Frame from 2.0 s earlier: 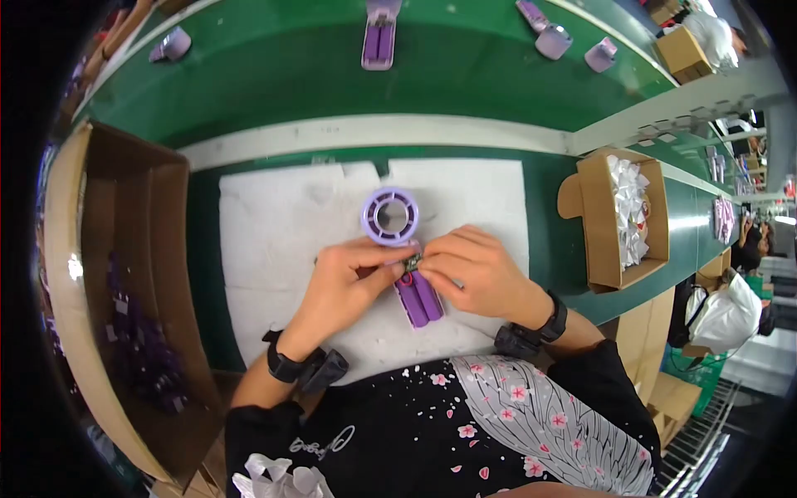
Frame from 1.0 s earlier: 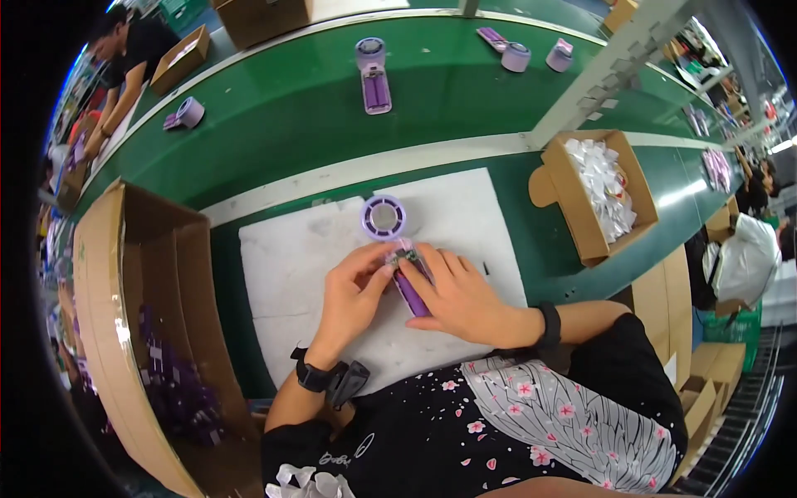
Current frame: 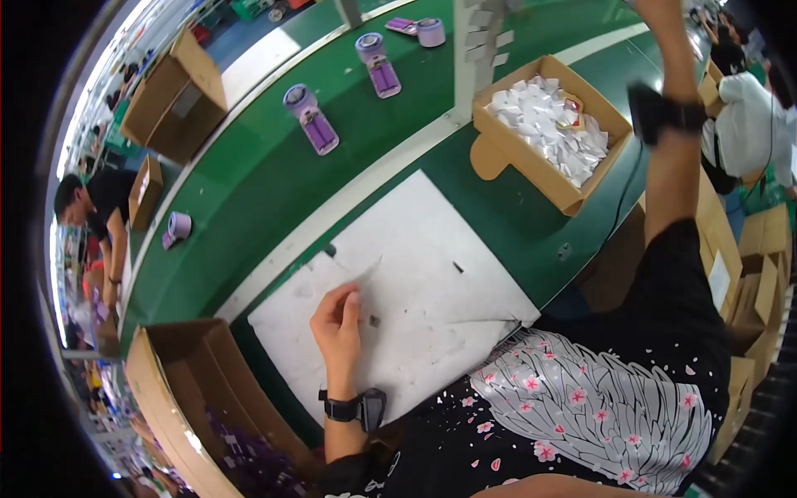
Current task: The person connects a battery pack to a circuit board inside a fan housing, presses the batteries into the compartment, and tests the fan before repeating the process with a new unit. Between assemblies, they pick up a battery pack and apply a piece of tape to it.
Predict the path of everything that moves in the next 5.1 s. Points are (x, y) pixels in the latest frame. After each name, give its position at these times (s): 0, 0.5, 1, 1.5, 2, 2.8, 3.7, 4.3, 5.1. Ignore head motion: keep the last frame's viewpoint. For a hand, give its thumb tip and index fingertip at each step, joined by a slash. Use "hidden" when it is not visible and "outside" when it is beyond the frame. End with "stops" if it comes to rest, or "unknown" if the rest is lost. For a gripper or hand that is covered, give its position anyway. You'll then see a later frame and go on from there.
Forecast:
purple handheld fan with open housing: hidden hidden hidden outside (409, 229) (374, 304) (408, 278) stops
left hand: (355, 295)/(356, 287) (361, 305)/(361, 301) (391, 262)/(391, 258) (306, 304)/(286, 294) (270, 437)/(266, 428) (383, 327)/(370, 304) (401, 312)/(389, 288) (398, 304)/(388, 303) (404, 305)/(387, 293)
right hand: outside (491, 6)/(492, 4) outside (700, 23)/outside (378, 232)/(389, 198) (419, 301)/(404, 281) (419, 284)/(394, 281) (407, 286)/(400, 272) (408, 287)/(403, 274)

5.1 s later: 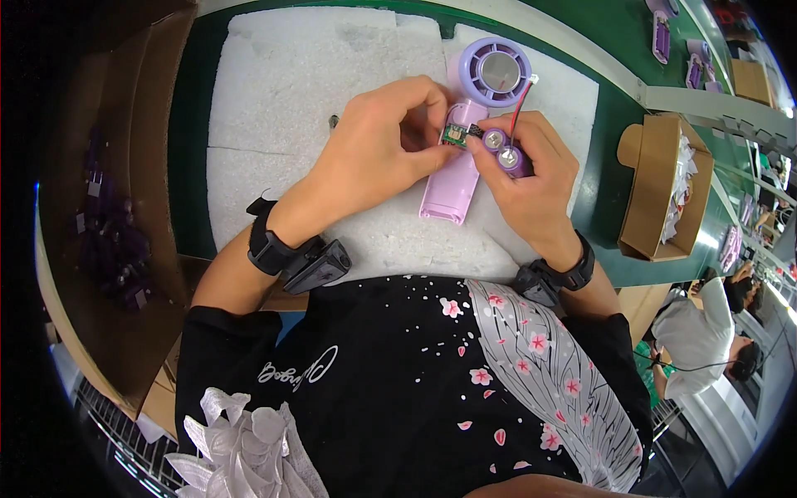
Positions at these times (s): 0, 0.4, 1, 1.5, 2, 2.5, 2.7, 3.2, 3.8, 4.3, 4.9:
purple two-cell battery pack: (507, 153) (501, 158) (503, 150) (515, 139) (549, 153) (523, 170) (512, 173) (512, 175) (502, 178) (502, 177) (496, 175)
left hand: (447, 152)/(444, 123) (439, 149)/(451, 116) (444, 147)/(457, 113) (449, 128)/(476, 114) (440, 130)/(470, 120) (458, 144)/(467, 119) (451, 141)/(468, 114) (439, 141)/(468, 117) (443, 143)/(469, 117) (436, 141)/(465, 112) (430, 141)/(465, 114)
right hand: (473, 142)/(487, 127) (473, 146)/(485, 130) (476, 141)/(488, 124) (478, 137)/(498, 120) (516, 131)/(512, 135) (479, 156)/(482, 147) (474, 158)/(477, 147) (473, 160)/(475, 147) (466, 167)/(468, 160) (466, 164)/(469, 154) (461, 160)/(464, 151)

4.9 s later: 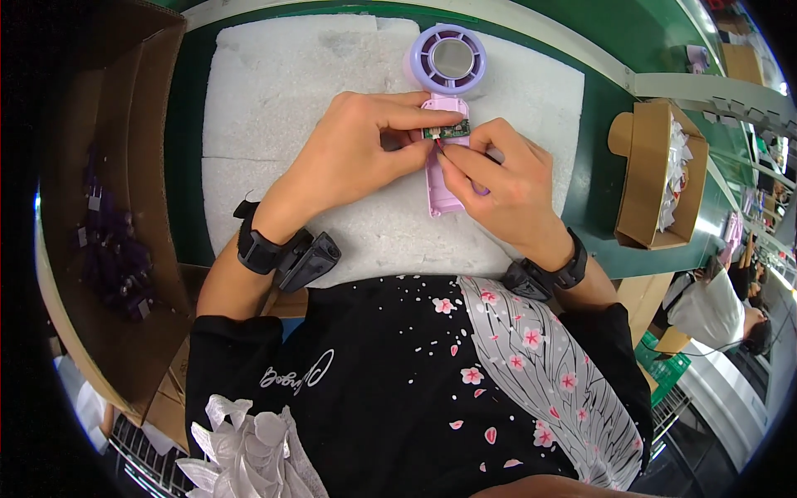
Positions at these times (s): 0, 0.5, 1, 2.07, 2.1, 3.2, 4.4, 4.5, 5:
purple handheld fan with open housing: (446, 118) (449, 118) (451, 120) (454, 129) (450, 130) (459, 114) (446, 118) (440, 121) (417, 124)
purple two-cell battery pack: (487, 174) (500, 169) (497, 161) (490, 166) (488, 165) (496, 148) (480, 159) (476, 160) (470, 155)
small white tape backing: hidden hidden hidden hidden hidden (517, 171) (499, 178) (494, 180) (635, 36)
left hand: (419, 144)/(452, 115) (424, 142)/(451, 113) (430, 144)/(457, 122) (438, 156)/(463, 134) (436, 157)/(461, 133) (446, 138)/(470, 115) (435, 150)/(460, 121) (427, 149)/(455, 121) (398, 152)/(427, 125)
right hand: (451, 162)/(453, 152) (457, 159)/(458, 139) (460, 148)/(462, 111) (459, 178)/(481, 134) (462, 179)/(483, 137) (516, 164)/(520, 157) (511, 173)/(515, 169) (505, 173)/(510, 167) (537, 112)/(559, 84)

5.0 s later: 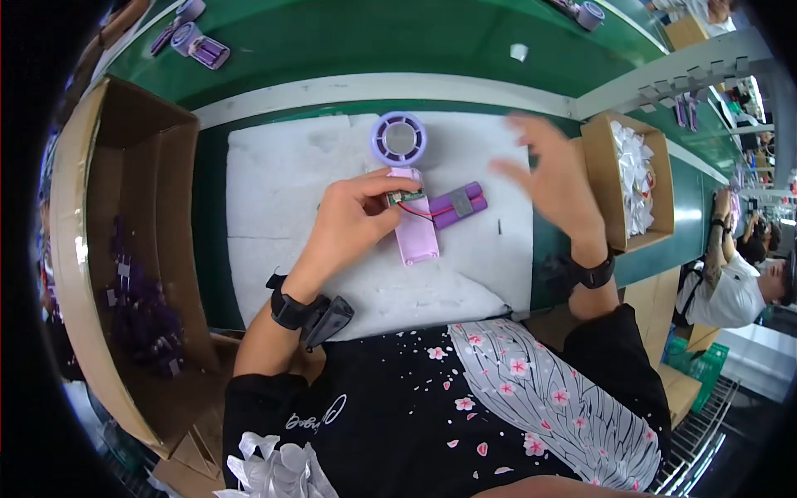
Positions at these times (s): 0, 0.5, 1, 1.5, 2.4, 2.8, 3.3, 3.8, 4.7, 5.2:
purple handheld fan with open housing: (407, 187) (404, 178) (403, 180) (405, 180) (406, 180) (404, 180) (404, 180) (415, 185) (421, 195) (420, 202)
purple two-cell battery pack: (457, 205) (464, 236) (464, 242) (444, 248) (428, 235) (427, 232) (425, 228) (427, 227) (431, 241) (431, 245)
left hand: (395, 214)/(415, 186) (392, 210)/(412, 181) (405, 210)/(418, 179) (409, 205)/(421, 177) (406, 203)/(425, 176) (405, 201)/(424, 176) (400, 200)/(421, 176) (419, 224)/(429, 181) (430, 235)/(434, 191) (423, 233)/(431, 192)
right hand: (507, 154)/(521, 124) (465, 252)/(450, 221) (489, 289)/(437, 208) (467, 287)/(433, 217) (451, 265)/(433, 214) (455, 263)/(435, 220) (453, 260)/(432, 218) (452, 258)/(445, 225) (431, 218)/(432, 205) (445, 241)/(435, 220)

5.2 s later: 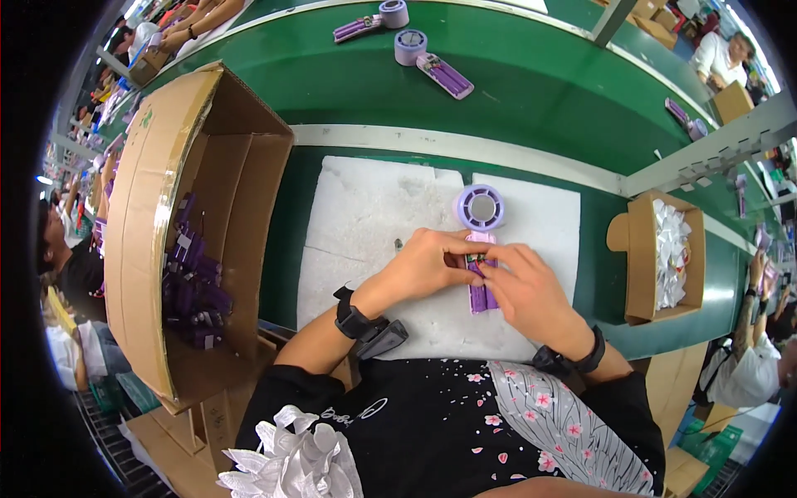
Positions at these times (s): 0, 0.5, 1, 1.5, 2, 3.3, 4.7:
purple handheld fan with open housing: (481, 249) (503, 231) (588, 74) stops
purple two-cell battery pack: (482, 288) (501, 267) (589, 93) stops
purple two-cell battery pack: hidden hidden hidden hidden (212, 252) (441, 196) (491, 163)
left hand: (473, 280)/(486, 246) (494, 251)/(508, 222) (244, 204)/(222, 200) (202, 258)/(208, 255) (199, 244)/(206, 236) (421, 138)/(436, 146) (468, 96)/(476, 101)
right hand: (490, 291)/(486, 270) (514, 286)/(512, 238) (598, 368)/(591, 364) (720, 457)/(719, 460) (724, 455)/(722, 450) (751, 383)/(758, 385) (508, 98)/(512, 85)

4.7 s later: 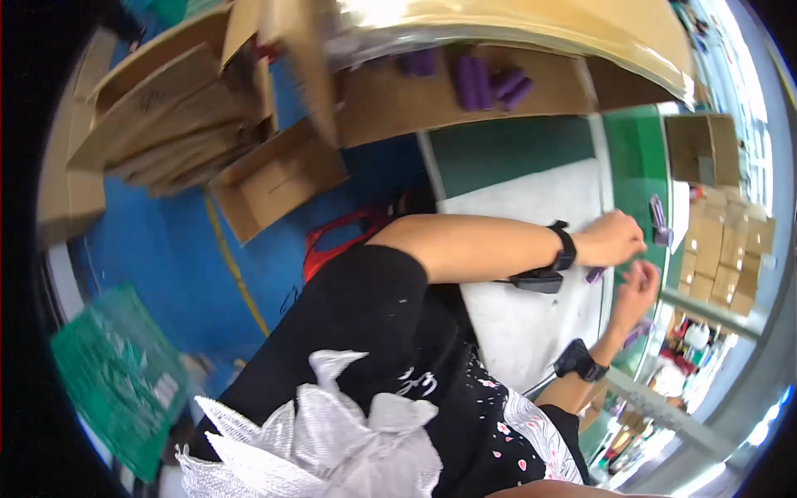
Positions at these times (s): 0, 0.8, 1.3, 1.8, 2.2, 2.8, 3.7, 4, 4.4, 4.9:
purple two-cell battery pack: (596, 271) (580, 216) (574, 235) (573, 232) (572, 231) (570, 228) (561, 223) stops
left hand: (641, 249)/(634, 249) (617, 197)/(608, 200) (612, 219)/(604, 222) (610, 225)/(604, 229) (611, 227)/(604, 231) (614, 212)/(604, 216) (613, 188)/(600, 200) (615, 202)/(600, 208) (614, 199)/(600, 206) (614, 208)/(599, 212)
right hand: (635, 264)/(640, 261) (566, 223)/(581, 216) (558, 231)/(575, 226) (557, 230)/(572, 229) (559, 232)/(573, 232) (557, 229)/(567, 222) (556, 228)/(558, 224) stops

